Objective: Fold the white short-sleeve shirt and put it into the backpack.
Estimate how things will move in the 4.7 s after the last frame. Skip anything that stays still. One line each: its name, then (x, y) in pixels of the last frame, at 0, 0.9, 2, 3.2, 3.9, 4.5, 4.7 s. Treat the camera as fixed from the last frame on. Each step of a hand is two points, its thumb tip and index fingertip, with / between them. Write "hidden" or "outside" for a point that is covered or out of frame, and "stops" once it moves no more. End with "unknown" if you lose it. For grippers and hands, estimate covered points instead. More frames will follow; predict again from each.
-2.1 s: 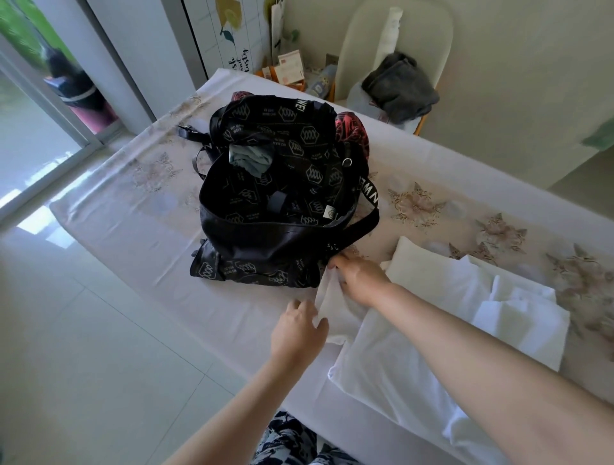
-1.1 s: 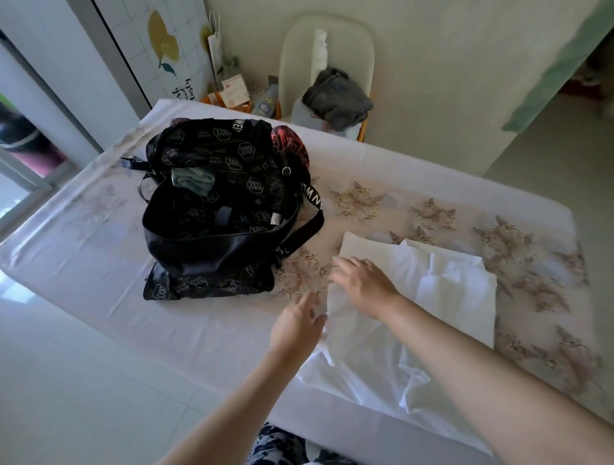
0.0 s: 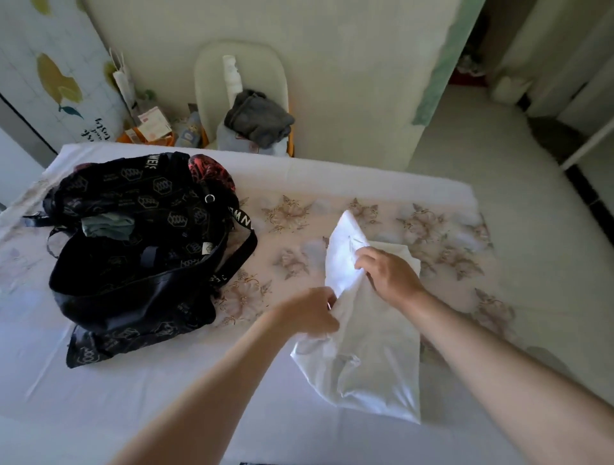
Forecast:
white folded shirt: (363, 331) (371, 329) (357, 307) (378, 298) (362, 301) (345, 312) (302, 295)
left hand: (327, 324)/(333, 312) (350, 415)/(360, 363) (362, 365)/(364, 319) (368, 298)/(374, 280) (357, 284)/(334, 260) (322, 309)/(339, 291) (295, 299)/(303, 270)
right hand: (371, 271)/(364, 272) (380, 382)/(374, 348) (395, 315)/(391, 294) (396, 281)/(399, 266) (375, 301)/(381, 279) (350, 320)/(346, 295) (310, 299)/(305, 280)

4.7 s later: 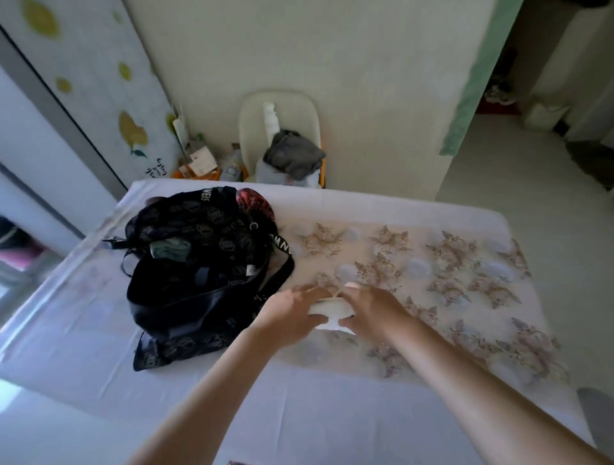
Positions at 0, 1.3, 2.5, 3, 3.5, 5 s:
white folded shirt: (332, 313) (164, 284) (184, 295) (184, 295) (183, 294) (205, 280)
left hand: (325, 316)/(332, 289) (129, 285)/(139, 281) (198, 256)/(207, 254) (223, 257)/(233, 238) (180, 270)/(182, 256) (181, 204)/(187, 204)
right hand: (339, 317)/(334, 299) (177, 271)/(178, 277) (231, 233)/(235, 222) (228, 186)/(231, 184) (229, 192)/(233, 186) (210, 263)/(228, 252)

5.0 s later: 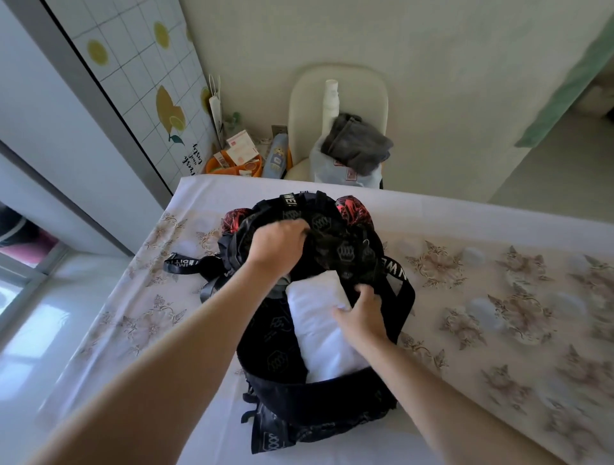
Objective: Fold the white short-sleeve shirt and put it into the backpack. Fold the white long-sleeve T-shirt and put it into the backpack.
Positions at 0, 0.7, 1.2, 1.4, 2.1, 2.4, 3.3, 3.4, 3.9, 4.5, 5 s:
white folded shirt: (324, 326) (324, 301) (316, 269) (315, 264) (310, 260) (307, 275) stops
black patterned backpack: (315, 316) (315, 311) (318, 309) (317, 310) (317, 307) (317, 308) (286, 280) stops
left hand: (301, 230)/(304, 229) (316, 208)/(316, 205) (312, 210)/(317, 203) (310, 209)/(317, 204) (311, 218)/(318, 210) (301, 255)/(305, 224) (469, 327)/(466, 308) (542, 368)/(534, 351) outside unknown
right hand: (335, 307)/(352, 290) (304, 287)/(315, 260) (319, 309)/(321, 264) (300, 300)/(307, 258) (307, 273)/(308, 259) (347, 261)/(338, 224) (519, 354)/(513, 333) (595, 398)/(582, 378) outside unknown

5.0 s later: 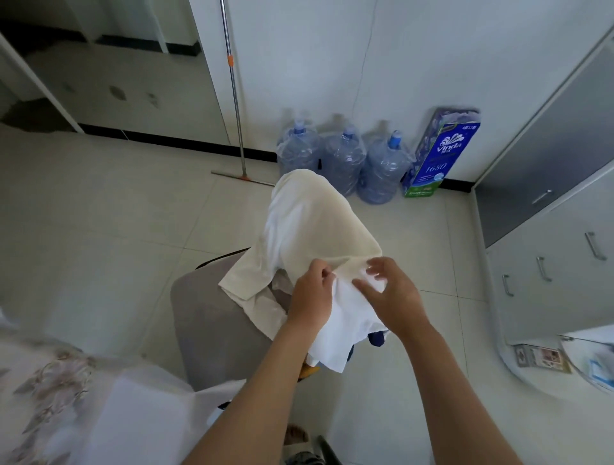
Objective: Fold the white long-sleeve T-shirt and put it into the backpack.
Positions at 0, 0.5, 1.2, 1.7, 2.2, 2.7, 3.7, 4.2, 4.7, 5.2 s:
cream T-shirt with black logo: (317, 244) (318, 241) (262, 269) outside outside outside outside outside outside outside
left hand: (329, 271)/(328, 275) (336, 260)/(331, 260) (221, 255)/(252, 240) outside outside outside outside outside outside outside
right hand: (355, 285)/(366, 269) (370, 243)/(372, 244) (283, 292)/(292, 228) outside outside outside outside outside outside outside

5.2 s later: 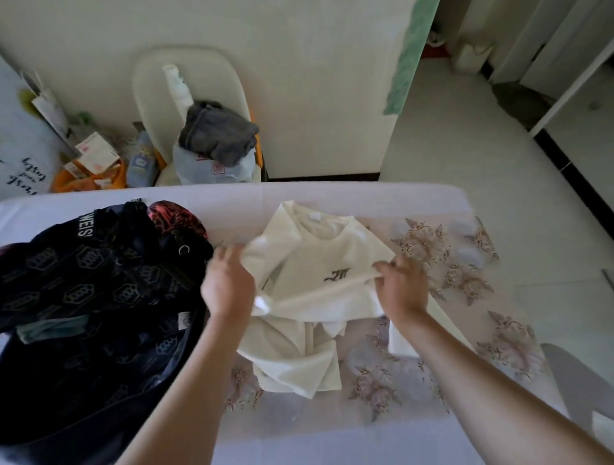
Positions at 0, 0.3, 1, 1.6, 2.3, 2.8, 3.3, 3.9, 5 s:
cream T-shirt with black logo: (317, 292) (310, 288) (325, 295) (338, 316) (344, 396) (343, 333) (354, 311) (348, 306) (360, 377)
left hand: (231, 271)/(239, 247) (310, 304)/(313, 290) (224, 323)/(239, 301) (302, 378)/(316, 359) (339, 400)/(353, 399) (368, 295)/(360, 276) (358, 284)/(345, 257) (278, 262)/(261, 243) outside/(328, 425)
right hand: (383, 284)/(378, 271) (365, 271)/(374, 248) (380, 286)/(370, 290) (383, 389)/(369, 368) (411, 389)/(402, 373) (438, 299)/(438, 291) (420, 275)/(428, 251) (370, 277)/(370, 251) (386, 451)/(392, 405)

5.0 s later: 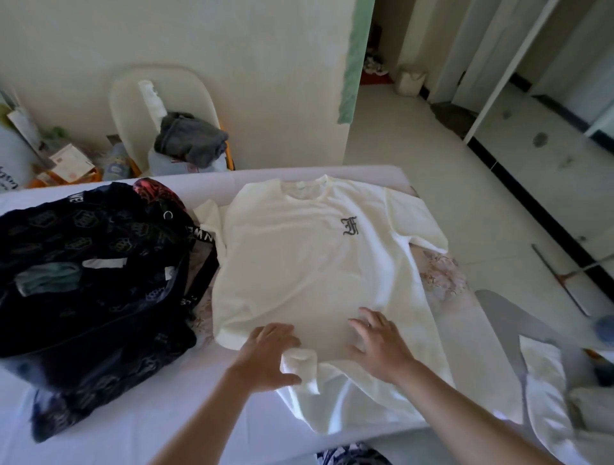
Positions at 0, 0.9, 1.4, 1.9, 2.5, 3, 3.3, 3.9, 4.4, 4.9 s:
cream T-shirt with black logo: (321, 292) (329, 270) (321, 253) (321, 265) (324, 261) (327, 248) (326, 250) (329, 222) (318, 226) (321, 231)
left hand: (299, 376)/(299, 339) (259, 260)/(265, 255) (278, 270)/(297, 248) (288, 312)/(292, 301) (295, 280)/(300, 279) (314, 244)/(322, 226) (298, 248)/(308, 228) (273, 189)/(272, 163) (328, 275)/(331, 259) (320, 288)/(320, 279)
right hand: (345, 343)/(350, 318) (376, 279)/(366, 270) (364, 281)/(363, 251) (373, 339)/(361, 295) (376, 281)/(371, 283) (415, 254)/(397, 238) (389, 262)/(386, 250) (395, 186)/(388, 167) (408, 232)/(409, 240) (359, 281)/(350, 261)

